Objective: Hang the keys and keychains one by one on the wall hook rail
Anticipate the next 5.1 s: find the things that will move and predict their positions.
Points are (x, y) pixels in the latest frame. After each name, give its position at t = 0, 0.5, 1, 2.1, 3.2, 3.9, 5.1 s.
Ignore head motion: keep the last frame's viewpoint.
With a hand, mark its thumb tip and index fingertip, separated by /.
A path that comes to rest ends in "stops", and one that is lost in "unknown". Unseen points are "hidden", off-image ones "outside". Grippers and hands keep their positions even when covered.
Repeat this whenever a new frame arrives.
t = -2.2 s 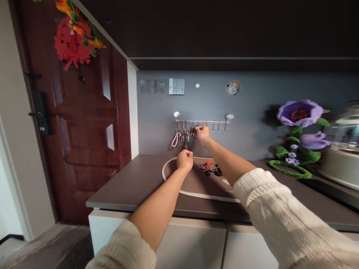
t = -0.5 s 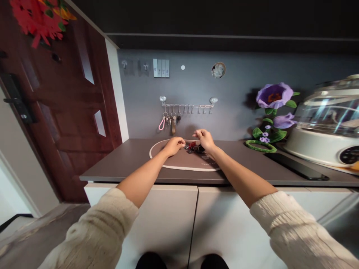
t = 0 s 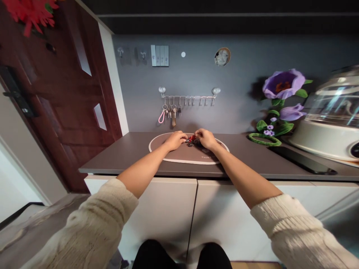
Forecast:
silver key on ring: hidden hidden hidden (187, 136) (189, 133) (187, 122) (186, 111)
left hand: (185, 140)/(189, 141) (187, 140)/(190, 141) (187, 140)/(189, 142) (187, 133)/(186, 134) (191, 132)/(188, 132) (183, 130)/(184, 133) (183, 132)/(183, 135)
right hand: (197, 135)/(194, 135) (196, 136)/(193, 137) (195, 136)/(193, 137) (193, 137)/(191, 137) (191, 131)/(191, 132) (189, 119)/(189, 120) (188, 108)/(187, 107)

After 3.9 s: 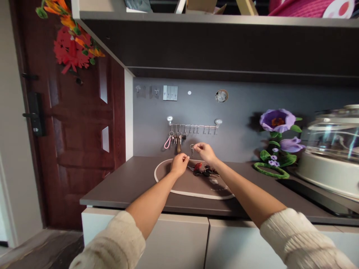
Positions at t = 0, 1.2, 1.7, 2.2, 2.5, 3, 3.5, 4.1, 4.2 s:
silver key on ring: (192, 150) (190, 138) stops
left hand: (188, 157)/(189, 160) (187, 160)/(188, 163) (188, 162)/(189, 163) (196, 168)/(195, 169) (197, 174)/(196, 173) (194, 171)/(195, 173) (190, 163)/(192, 165) (193, 163)/(192, 163) (194, 163)/(192, 163)
right hand: (194, 147)/(194, 148) (192, 135)/(191, 135) (192, 136)/(190, 137) (197, 143)/(195, 144) (201, 157)/(199, 157) (201, 164)/(198, 165) (195, 167)/(194, 167) stops

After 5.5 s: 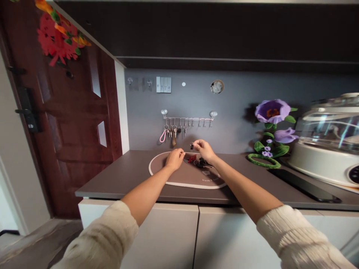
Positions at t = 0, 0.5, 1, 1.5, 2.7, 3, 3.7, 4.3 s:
black-headed keys on ring: (192, 146) (191, 129) (191, 129) stops
red strap keychain with keys: (190, 159) (190, 159) (190, 159) (190, 159) (190, 159) (190, 159) (186, 158) (182, 155)
left hand: (184, 153)/(185, 155) (184, 155)/(185, 158) (184, 155)/(185, 158) (184, 155)/(185, 158) (190, 159)/(188, 161) (188, 161)/(188, 161) (183, 154)/(184, 156) (183, 147)/(182, 148)
right hand: (193, 144)/(194, 145) (193, 126)/(192, 126) (192, 125)/(190, 127) (191, 127)/(191, 129) (195, 142)/(194, 143) (196, 151)/(194, 152) (195, 153)/(192, 154) (193, 154)/(192, 154)

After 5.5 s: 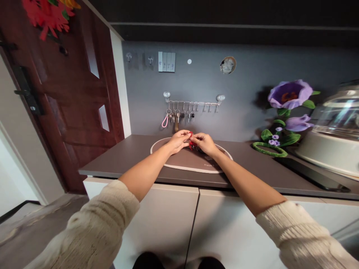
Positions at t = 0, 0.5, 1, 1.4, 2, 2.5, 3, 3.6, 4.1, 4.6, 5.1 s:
red strap keychain with keys: (191, 140) (194, 137) (199, 129) (199, 118) stops
left hand: (192, 134)/(190, 134) (189, 132)/(189, 133) (189, 142)/(190, 143) (189, 143)/(191, 145) (189, 143)/(190, 144) (188, 143)/(190, 145) (188, 143)/(190, 144) (190, 143)/(191, 145) (190, 143)/(191, 145) (192, 144)/(193, 146) (194, 143)/(195, 144)
right hand: (191, 138)/(189, 139) (194, 135)/(193, 136) (200, 126)/(199, 128) (199, 114)/(199, 115) (198, 113)/(196, 114) (198, 117)/(197, 119) (197, 119)/(196, 120) (202, 129)/(200, 129) (205, 147)/(202, 146) (202, 146)/(202, 147) (199, 140)/(200, 142)

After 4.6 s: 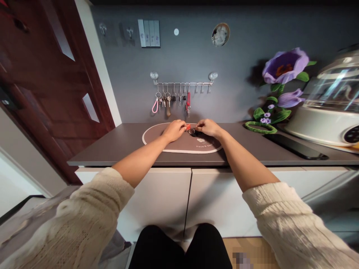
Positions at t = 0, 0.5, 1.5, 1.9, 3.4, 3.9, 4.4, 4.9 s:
key bunch with brown leather strap: (194, 132) (194, 130) (187, 126) (187, 124) (198, 103) (197, 105) stops
left hand: (185, 128)/(186, 129) (186, 126)/(188, 127) (185, 120)/(185, 122) (186, 118)/(186, 120) (181, 121)/(182, 123) (181, 121)/(183, 124) stops
right hand: (196, 129)/(195, 130) (192, 123)/(193, 125) (190, 122)/(189, 122) (190, 121)/(189, 122) (201, 94)/(200, 93) (200, 96)/(199, 95) unknown

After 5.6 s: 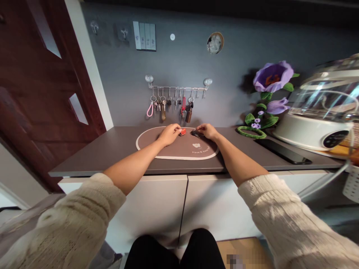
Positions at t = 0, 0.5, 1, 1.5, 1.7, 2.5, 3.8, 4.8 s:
long key with black head: (195, 133) (195, 133) (196, 132) (196, 127) (194, 128) (193, 122) (196, 105) (195, 107)
left hand: (181, 130)/(181, 131) (182, 131)/(182, 132) (186, 128)/(187, 129) (191, 124)/(193, 124) (190, 124)/(192, 124) (190, 120)/(191, 120) (178, 118)/(178, 121) (185, 123)/(183, 124)
right hand: (196, 132)/(196, 130) (197, 132)/(196, 132) (196, 125)/(196, 127) (195, 119)/(194, 121) (194, 119)/(194, 120) (195, 119)/(195, 121) (198, 98)/(200, 99) unknown

